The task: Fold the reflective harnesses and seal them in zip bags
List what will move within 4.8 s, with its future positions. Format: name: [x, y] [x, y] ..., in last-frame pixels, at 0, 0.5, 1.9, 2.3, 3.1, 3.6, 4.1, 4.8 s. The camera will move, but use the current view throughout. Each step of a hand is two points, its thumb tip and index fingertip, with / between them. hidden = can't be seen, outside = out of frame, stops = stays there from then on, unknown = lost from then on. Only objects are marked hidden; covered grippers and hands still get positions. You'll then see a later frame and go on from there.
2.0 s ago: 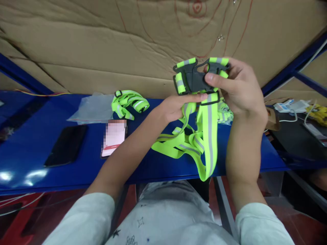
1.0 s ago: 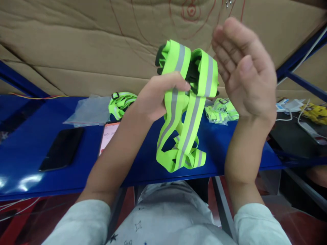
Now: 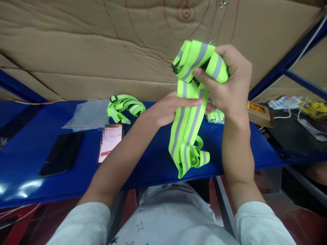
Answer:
neon green reflective harness: [193, 102] [184, 104] [181, 114] [174, 142] [173, 141] [163, 128] [162, 126] [159, 122]
left hand: [207, 100]/[213, 99] [191, 51]/[204, 91] [191, 99]/[197, 102] [180, 125]/[182, 123] [173, 126]/[179, 129] [157, 111]/[168, 111] [155, 111]/[168, 110] [153, 109]/[162, 108]
right hand: [193, 70]/[200, 62] [189, 84]/[184, 67] [185, 93]/[184, 81] [184, 121]/[181, 104] [178, 140]/[169, 124] [171, 138]/[170, 128] [163, 149]/[165, 141] [162, 140]/[169, 141]

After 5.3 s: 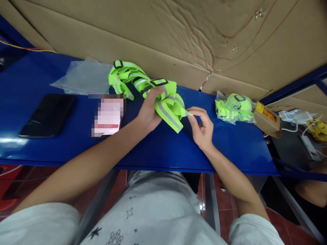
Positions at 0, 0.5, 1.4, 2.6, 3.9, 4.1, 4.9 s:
neon green reflective harness: [168, 103] [168, 103] [180, 117] [196, 128] [183, 119] [188, 118] [185, 120]
left hand: [165, 88]/[169, 88] [158, 81]/[170, 80] [182, 120]/[186, 114] [198, 148]/[202, 139] [194, 130]/[196, 125] [194, 132]/[196, 119] [186, 110]/[185, 108]
right hand: [189, 117]/[186, 115] [182, 120]/[186, 113] [206, 118]/[203, 97] [197, 124]/[199, 104] [186, 133]/[177, 119] [204, 119]/[200, 103] [177, 129]/[189, 119]

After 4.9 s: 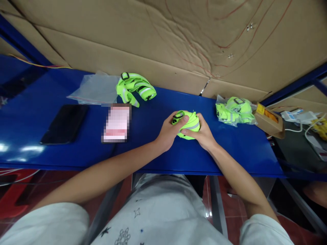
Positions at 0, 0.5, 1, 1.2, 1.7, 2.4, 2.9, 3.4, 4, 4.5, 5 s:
neon green reflective harness: [187, 125] [189, 122] [195, 118] [217, 114] [229, 140] [224, 137] [208, 139] [204, 144] [203, 150] [197, 149] [197, 151]
clear zip bag: [94, 89] [94, 89] [101, 90] [150, 108] [182, 138] [181, 134] [176, 136] [174, 136] [172, 144] stops
left hand: [188, 115]/[187, 113] [182, 106]/[180, 103] [101, 95]/[97, 96] [156, 123]/[159, 112] [188, 164]/[209, 138] [193, 154]/[202, 120] [194, 158]/[199, 122] [196, 157]/[197, 131] [195, 159]/[198, 137] [190, 162]/[196, 136] [192, 161]/[195, 141]
right hand: [181, 133]/[191, 123] [183, 129]/[193, 115] [191, 124]/[199, 111] [208, 121]/[215, 106] [224, 147]/[226, 133] [216, 142]/[222, 131] [203, 146]/[207, 130] [201, 140]/[203, 133] [198, 139]/[200, 139] [200, 143]/[196, 138] [196, 148]/[195, 144]

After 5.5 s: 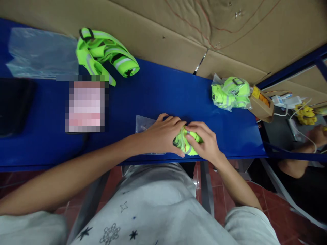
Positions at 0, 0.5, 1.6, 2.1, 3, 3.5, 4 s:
neon green reflective harness: [188, 141] [187, 141] [181, 147] [183, 135] [167, 132] [172, 125] [177, 120]
clear zip bag: [159, 135] [160, 131] [155, 129] [158, 128] [172, 126] [176, 120] [179, 115]
left hand: [183, 154]/[186, 125] [180, 152]/[190, 121] [178, 155]/[192, 125] [180, 148]/[189, 117] [192, 131]/[200, 101] [185, 90]/[188, 108] [181, 87]/[185, 98]
right hand: [187, 138]/[184, 130] [182, 150]/[184, 131] [179, 153]/[173, 138] [191, 134]/[191, 125] [192, 137]/[190, 139] [203, 110]/[201, 112] [202, 105]/[200, 97]

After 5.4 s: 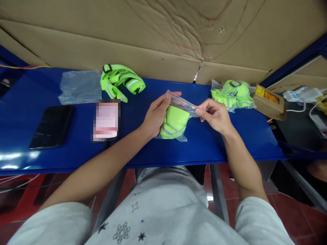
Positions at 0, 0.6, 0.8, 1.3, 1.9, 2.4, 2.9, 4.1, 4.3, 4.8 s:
neon green reflective harness: [175, 122] [178, 125] [178, 126] [180, 127] [181, 130] [182, 132] [185, 133] [207, 92] stops
clear zip bag: [176, 117] [179, 120] [179, 121] [180, 122] [182, 126] [182, 129] [184, 128] [208, 91] stops
neon green reflective harness: [122, 82] [122, 82] [122, 82] [122, 82] [122, 82] [122, 82] [122, 82] [123, 85] [130, 86] [179, 108]
left hand: [173, 93]/[180, 95] [174, 95]/[182, 98] [176, 97]/[183, 99] [178, 99]/[182, 102] [183, 105]/[183, 106] [187, 111]/[185, 109] [183, 106]/[186, 104] [134, 83]/[123, 74] [137, 77]/[136, 76] [160, 76]/[171, 68]
right hand: [195, 112]/[197, 112] [193, 113]/[195, 114] [193, 115]/[196, 115] [191, 113]/[192, 110] [191, 114]/[191, 113] [188, 115]/[189, 116] [192, 109]/[195, 114] [196, 104]/[197, 96] [181, 104]/[186, 89] [179, 125]/[174, 108]

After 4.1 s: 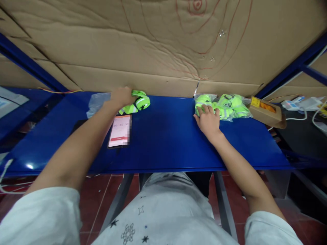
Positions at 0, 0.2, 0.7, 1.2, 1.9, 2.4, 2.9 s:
neon green reflective harness: [135, 102] [141, 103] [181, 118] [179, 119] [174, 114] [171, 122] [170, 124]
left hand: [144, 100]/[136, 94] [147, 95]/[146, 95] [164, 94]/[172, 88] [156, 95]/[160, 88] [187, 119]/[190, 118] [184, 137]/[187, 134] [186, 145]/[184, 144]
right hand: [196, 115]/[197, 108] [183, 115]/[186, 102] [180, 132]/[176, 119] [195, 134]/[196, 122] [211, 144]/[215, 121] [176, 145]/[183, 117] [191, 138]/[186, 126]

